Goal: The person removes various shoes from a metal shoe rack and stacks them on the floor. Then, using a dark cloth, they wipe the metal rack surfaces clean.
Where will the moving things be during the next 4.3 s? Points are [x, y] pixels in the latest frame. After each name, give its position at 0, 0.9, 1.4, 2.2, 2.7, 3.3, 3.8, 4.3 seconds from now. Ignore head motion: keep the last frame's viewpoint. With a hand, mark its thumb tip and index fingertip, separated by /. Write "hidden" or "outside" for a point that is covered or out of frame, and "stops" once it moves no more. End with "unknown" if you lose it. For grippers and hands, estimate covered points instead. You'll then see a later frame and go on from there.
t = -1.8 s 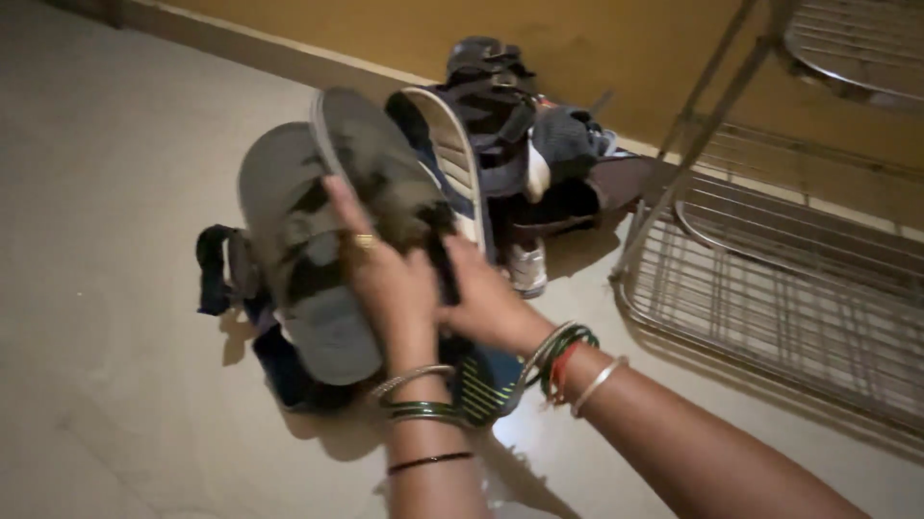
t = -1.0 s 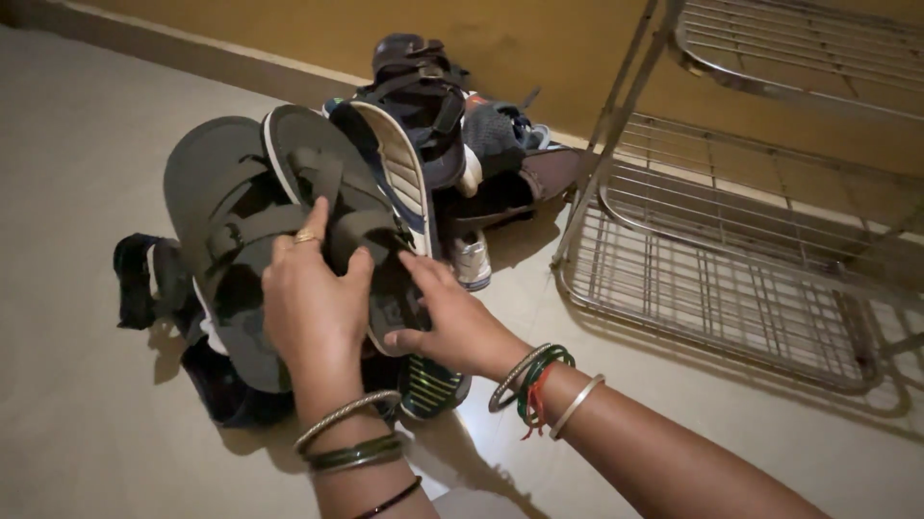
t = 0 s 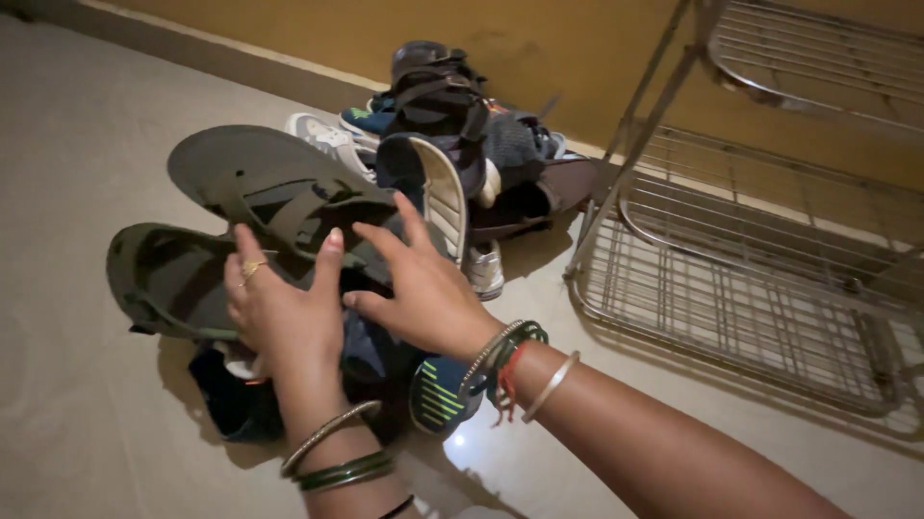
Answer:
olive green strapped sandal: [195, 285] [387, 313] stops
metal shoe rack: [772, 195] [772, 195] [772, 195] [757, 201] [760, 232] [774, 228] [794, 223] [806, 230]
left hand: [341, 238]/[233, 223] [757, 319]/[713, 208] [804, 359]/[792, 278] [819, 293]/[793, 283] [820, 323]/[788, 298] [812, 333]/[779, 319] [829, 336]/[791, 318] [827, 344]/[795, 317]
right hand: [354, 306]/[359, 224] [825, 322]/[849, 267] [916, 362]/outside [859, 348]/[897, 294] [884, 372]/[891, 329] [914, 354]/[897, 339] outside/[900, 348] [907, 370]/[906, 346]

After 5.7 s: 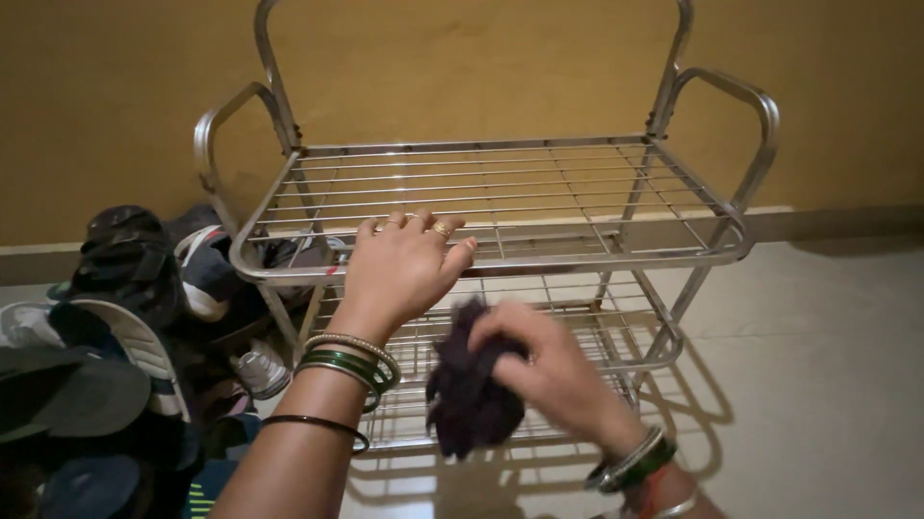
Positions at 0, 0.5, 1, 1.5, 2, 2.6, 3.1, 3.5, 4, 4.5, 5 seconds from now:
dark purple cloth: [474, 382] [454, 234] [461, 224] [379, 253] [471, 255] [559, 254] [688, 240] [691, 247] [571, 269] [695, 236] [645, 257]
left hand: [466, 248]/[453, 225] [437, 252]/[428, 230] [370, 227]/[373, 217] [376, 243]/[384, 207] [389, 227]/[399, 207] [543, 235]/[539, 210] [552, 235]/[545, 206] [553, 240]/[538, 202] [551, 239]/[535, 202] [522, 234]/[510, 201] [419, 228]/[416, 194]
right hand: [502, 367]/[485, 349] [450, 221]/[456, 198] [488, 199]/[476, 180] [399, 250]/[404, 235] [498, 243]/[494, 230] [575, 242]/[574, 229] [718, 234]/[715, 222] [703, 235]/[717, 219] [573, 250]/[587, 235] [712, 216]/[725, 202] [644, 254]/[663, 233]

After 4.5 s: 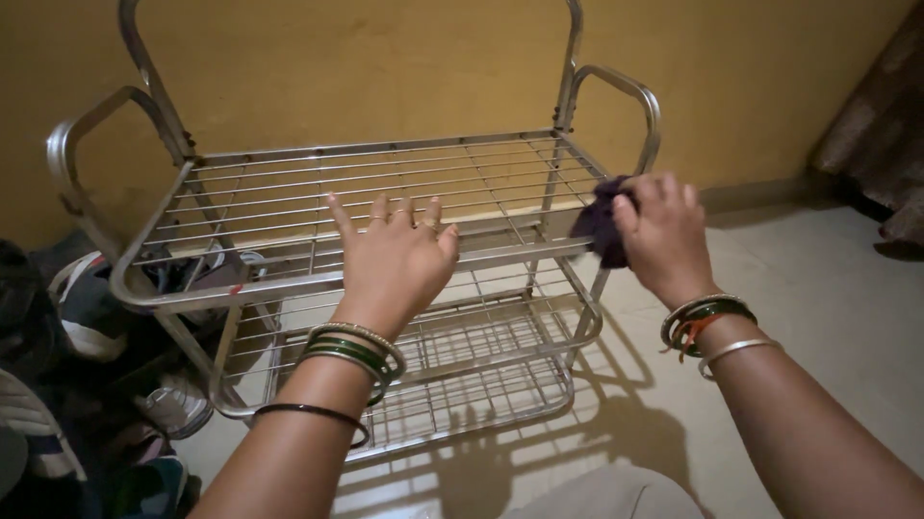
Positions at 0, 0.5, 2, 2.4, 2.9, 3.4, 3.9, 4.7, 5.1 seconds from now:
dark purple cloth: [606, 223] [568, 246] [238, 317] [251, 314] [167, 341] [146, 318] [160, 244] [110, 258] [101, 251]
left hand: [448, 233]/[433, 200] [340, 235]/[332, 199] [168, 259]/[168, 225] [108, 249]/[137, 207] [69, 296]/[81, 238] [132, 352]/[30, 294] [233, 344]/[176, 288] [175, 304]/[167, 300] [167, 300]/[164, 297]
right hand: [618, 203]/[628, 190] [563, 244]/[579, 222] [206, 304]/[202, 284] [224, 304]/[224, 282] [84, 304]/[84, 285] [53, 300]/[110, 268] [112, 191]/[162, 202] [101, 259]/[74, 251] [99, 242]/[61, 241]

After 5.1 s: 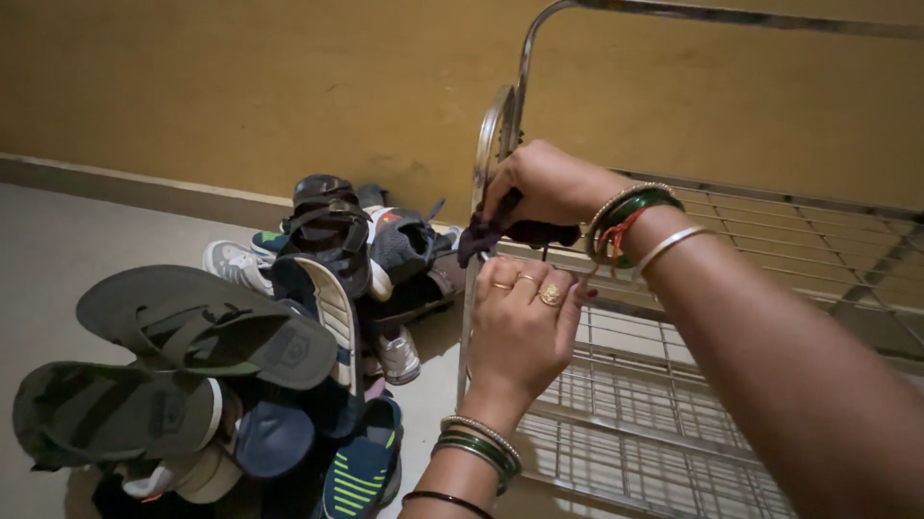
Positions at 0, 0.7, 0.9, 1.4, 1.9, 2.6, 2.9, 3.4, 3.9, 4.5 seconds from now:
dark purple cloth: [502, 231] [501, 220] [501, 223] [514, 199] [510, 211] [561, 191] [547, 196] [594, 202] [691, 218] [713, 214]
left hand: [578, 289]/[568, 284] [577, 290]/[564, 289] [573, 263]/[559, 260] [567, 296]/[554, 261] [575, 260]/[546, 225] [586, 265]/[573, 235] [585, 265]/[574, 225] [586, 253]/[566, 219] [585, 251]/[562, 220] [764, 264]/[717, 230]
right hand: [504, 224]/[481, 216] [505, 231]/[485, 212] [505, 231]/[483, 220] [521, 195]/[496, 187] [524, 207]/[496, 198] [570, 163]/[549, 152] [552, 187]/[549, 187] [611, 193]/[593, 186] [718, 207]/[687, 195] [740, 211]/[716, 201]

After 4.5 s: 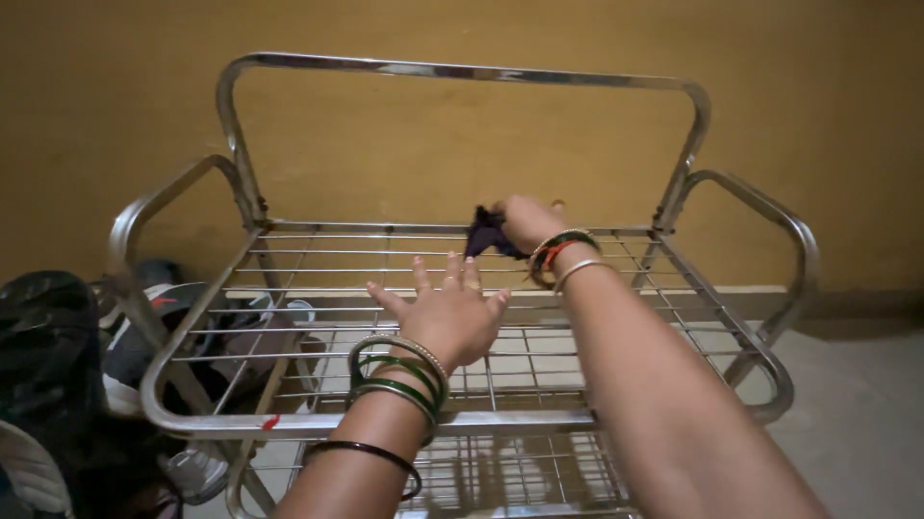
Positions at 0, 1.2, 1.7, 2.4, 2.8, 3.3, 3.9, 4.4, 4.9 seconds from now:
dark purple cloth: [491, 234] [610, 243] [699, 202] [739, 215] [745, 238] [751, 260] [716, 223] [682, 207] [596, 88]
left hand: [498, 290]/[468, 259] [670, 343]/[635, 289] [655, 335]/[623, 288] [660, 329]/[627, 282] [657, 321]/[609, 279] [657, 317]/[614, 280] [654, 324]/[615, 283] [652, 336]/[616, 292] [649, 356]/[611, 302]
right hand: [510, 228]/[492, 220] [632, 234]/[635, 235] [702, 164]/[722, 176] [745, 201]/[751, 194] [750, 233]/[756, 190] [732, 257]/[773, 225] [732, 219]/[736, 227] [695, 189]/[698, 193] [613, 85]/[624, 29]

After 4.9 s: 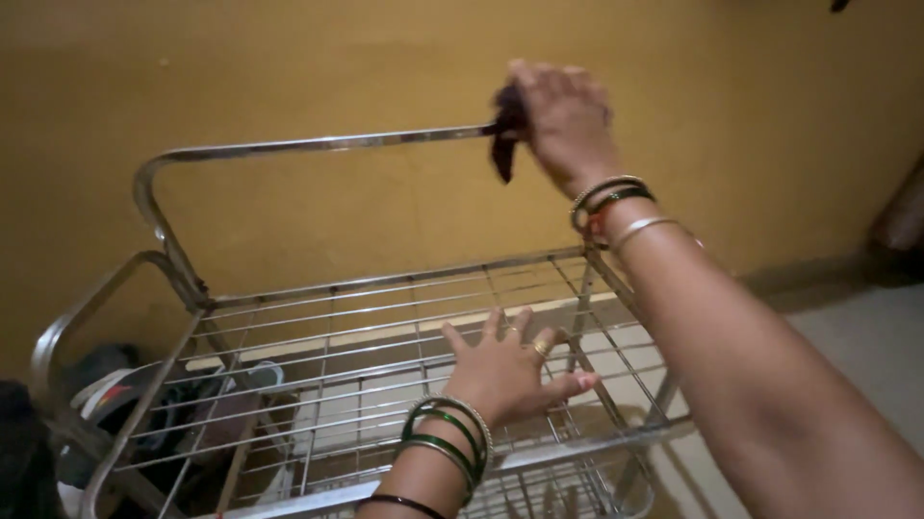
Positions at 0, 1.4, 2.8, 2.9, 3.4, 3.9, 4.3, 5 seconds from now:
dark purple cloth: [508, 127] [579, 155] [334, 165] [334, 168] [265, 175] [158, 189] [15, 245] outside
left hand: [595, 384]/[558, 331] [471, 375]/[449, 322] [285, 344]/[264, 309] [280, 349]/[260, 316] [285, 355]/[270, 329] [293, 375]/[264, 325] [299, 377]/[265, 326] [301, 394]/[277, 344]
right hand: [524, 121]/[521, 71] [576, 156]/[596, 132] [295, 157]/[292, 137] [299, 162]/[293, 141] [200, 182]/[227, 159] [92, 231]/[104, 222] outside/[8, 235] outside

